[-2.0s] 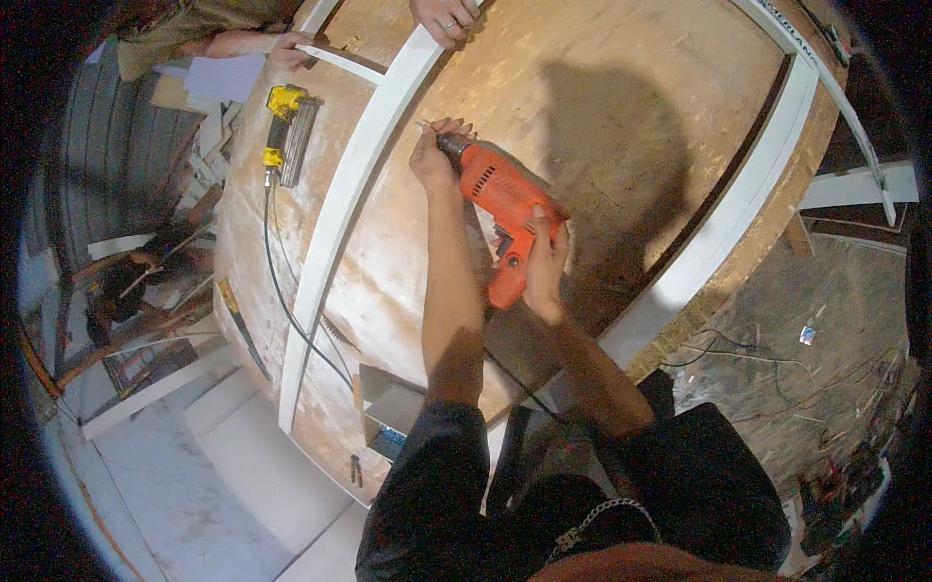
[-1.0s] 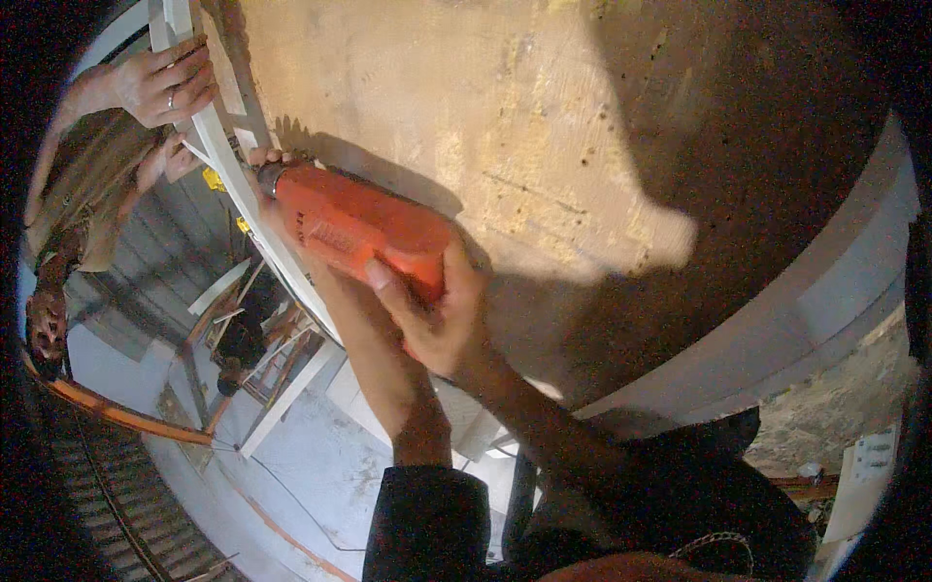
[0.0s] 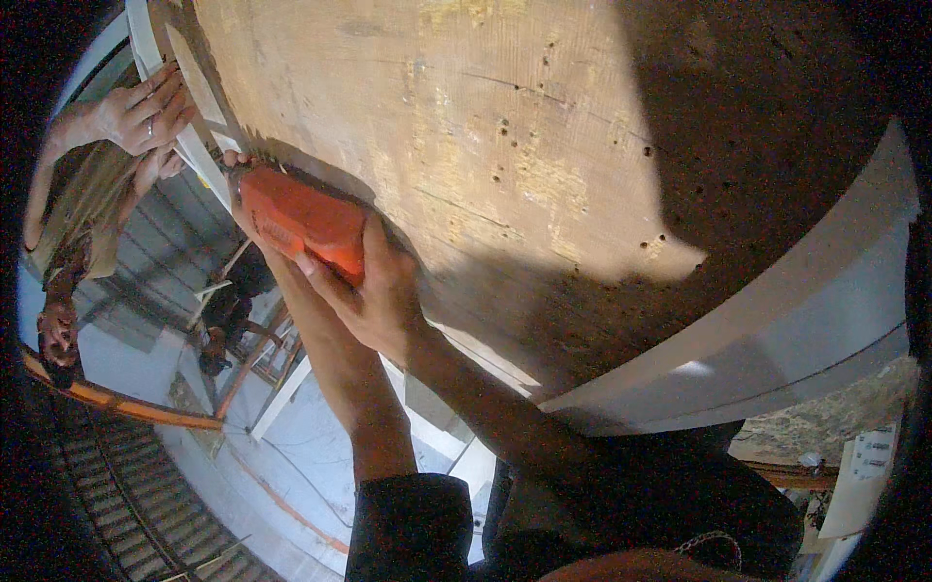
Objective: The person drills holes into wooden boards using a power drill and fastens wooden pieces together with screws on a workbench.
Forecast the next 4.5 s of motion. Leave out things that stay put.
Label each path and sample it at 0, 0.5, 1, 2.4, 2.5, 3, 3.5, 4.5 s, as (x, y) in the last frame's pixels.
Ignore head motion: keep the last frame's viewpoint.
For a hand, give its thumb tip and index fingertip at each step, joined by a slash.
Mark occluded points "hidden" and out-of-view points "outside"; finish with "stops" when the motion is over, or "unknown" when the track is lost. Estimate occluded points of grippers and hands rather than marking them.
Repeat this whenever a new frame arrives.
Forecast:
orange power drill: (303, 218) (293, 211) (301, 213) (292, 216) (290, 216) (289, 205) (283, 195) (358, 203)
left hand: (226, 171)/(230, 154) (225, 167)/(230, 148) (231, 169)/(236, 151) (232, 170)/(240, 147) (227, 176)/(235, 150) (232, 176)/(244, 150) (226, 182)/(238, 157) (270, 115)/(279, 121)
right hand: (310, 258)/(347, 213) (292, 249)/(335, 200) (301, 254)/(341, 204) (288, 259)/(335, 208) (287, 263)/(334, 211) (279, 246)/(328, 191) (275, 240)/(321, 187) (375, 271)/(414, 220)

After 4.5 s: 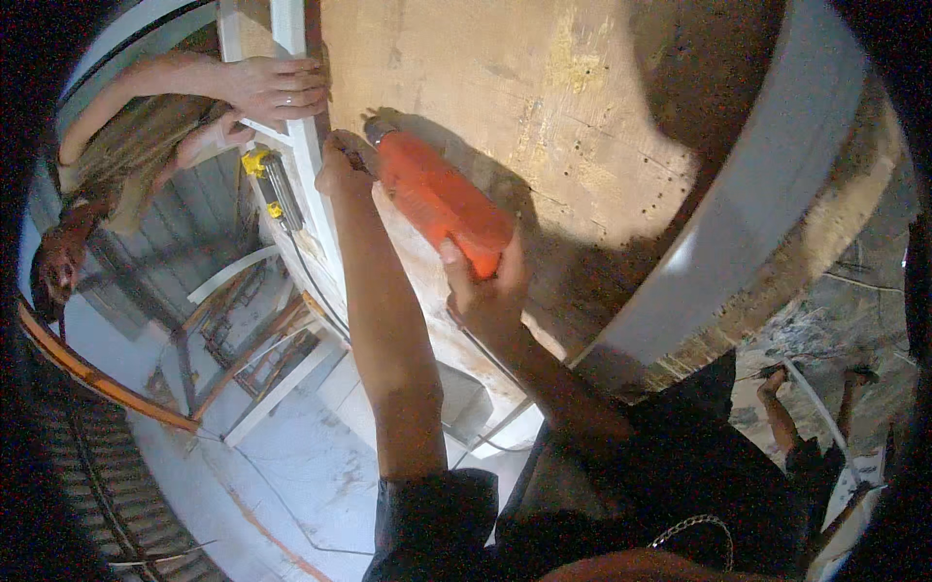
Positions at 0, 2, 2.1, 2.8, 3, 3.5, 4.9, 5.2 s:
orange power drill: (440, 199) (748, 544) (740, 547) (425, 273) (420, 223) (382, 189) (361, 193) (357, 192)
left hand: (330, 133)/(338, 140) outside outside (302, 202)/(312, 183) (328, 166)/(347, 148) (308, 163)/(322, 150) (298, 175)/(310, 162) (298, 173)/(310, 160)
right hand: (449, 246)/(474, 218) (748, 565)/(784, 536) (744, 567)/(780, 538) (442, 345)/(453, 302) (418, 251)/(433, 232) (388, 197)/(413, 181) (379, 199)/(417, 172) (380, 196)/(411, 178)

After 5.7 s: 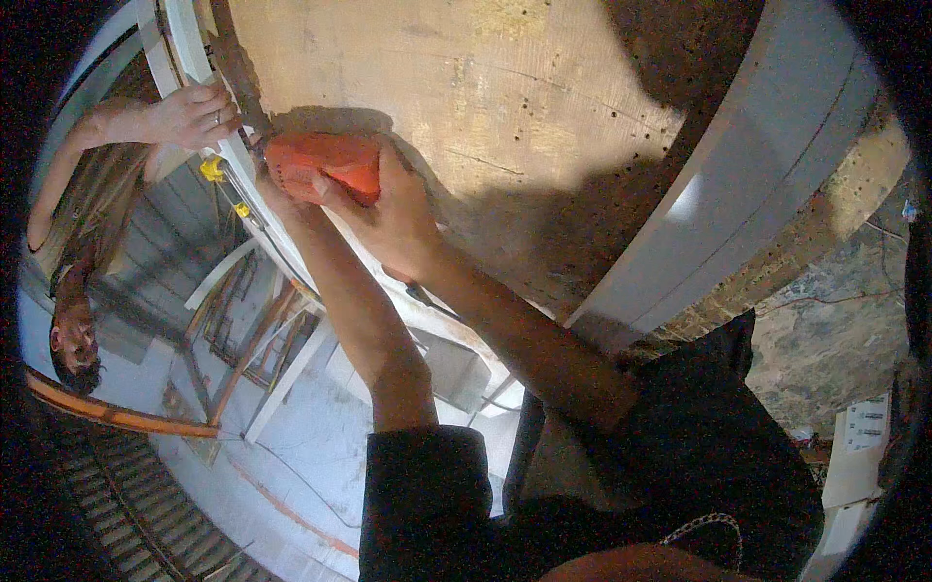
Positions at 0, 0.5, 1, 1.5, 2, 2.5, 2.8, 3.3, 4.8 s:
left hand: (260, 154)/(271, 136) (266, 150)/(282, 130) (224, 164)/(236, 158) (229, 158)/(240, 155) (228, 160)/(240, 157) (235, 198)/(242, 190) (280, 153)/(295, 134) (272, 132)/(285, 120) (276, 121)/(255, 120)
right hand: (320, 185)/(362, 150) (319, 181)/(353, 144) (313, 182)/(334, 149) (318, 182)/(342, 146) (317, 180)/(347, 146) (322, 181)/(350, 150) (331, 179)/(369, 144) (340, 183)/(362, 151) unknown

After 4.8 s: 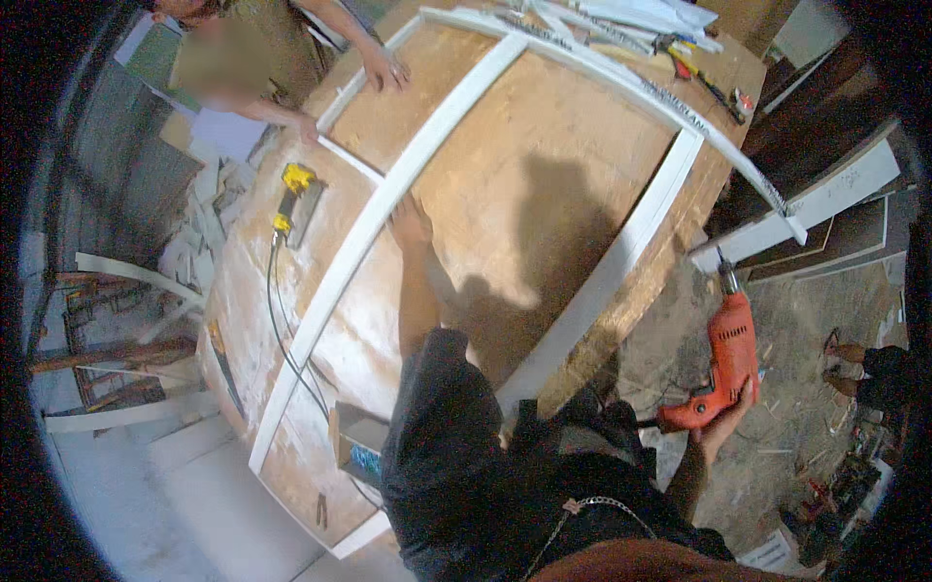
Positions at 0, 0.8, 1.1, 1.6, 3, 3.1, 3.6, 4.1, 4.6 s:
orange power drill: (731, 356) (751, 419) (743, 440) (739, 441) (695, 378) (697, 374) (740, 345) (756, 337) (763, 352)
small metal screw: hidden hidden hidden hidden hidden hidden (699, 276) (745, 276) (655, 333)
left hand: (416, 201)/(400, 189) (409, 191)/(404, 186) (415, 201)/(408, 196) (418, 213)/(414, 201) (573, 259)/(584, 244) (596, 263)/(607, 244) (696, 281)/(695, 265) (754, 284)/(745, 264) (736, 290)/(748, 285)
right hand: (752, 383)/(735, 370) (760, 445)/(758, 429) (752, 462)/(750, 446) (746, 469)/(749, 458) (726, 417)/(726, 377) (728, 413)/(728, 376) (766, 376)/(761, 342) (779, 366)/(767, 345) (759, 363)/(759, 338)

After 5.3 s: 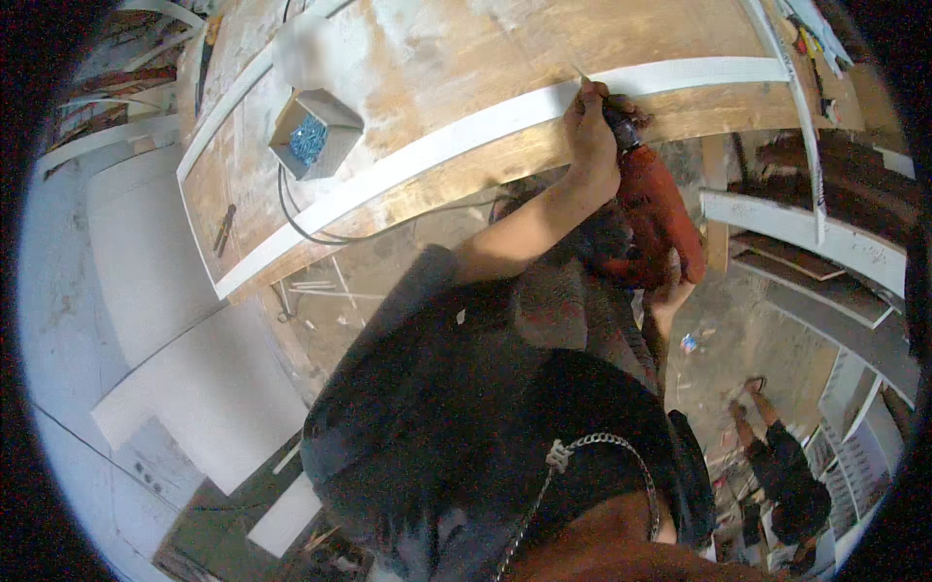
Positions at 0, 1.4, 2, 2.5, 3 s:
orange power drill: (655, 215) (531, 374) (512, 364) (467, 273) (441, 262)
small metal screw: (581, 74) hidden hidden (438, 183) (416, 178)
left hand: (581, 84)/(604, 98) (506, 286)/(521, 288) (467, 280)/(480, 290) (429, 197)/(449, 196) (416, 184)/(430, 185)
right hand: (667, 243)/(678, 222) (529, 398)/(554, 381) (501, 391)/(520, 375) (476, 302)/(487, 287) (451, 279)/(457, 269)

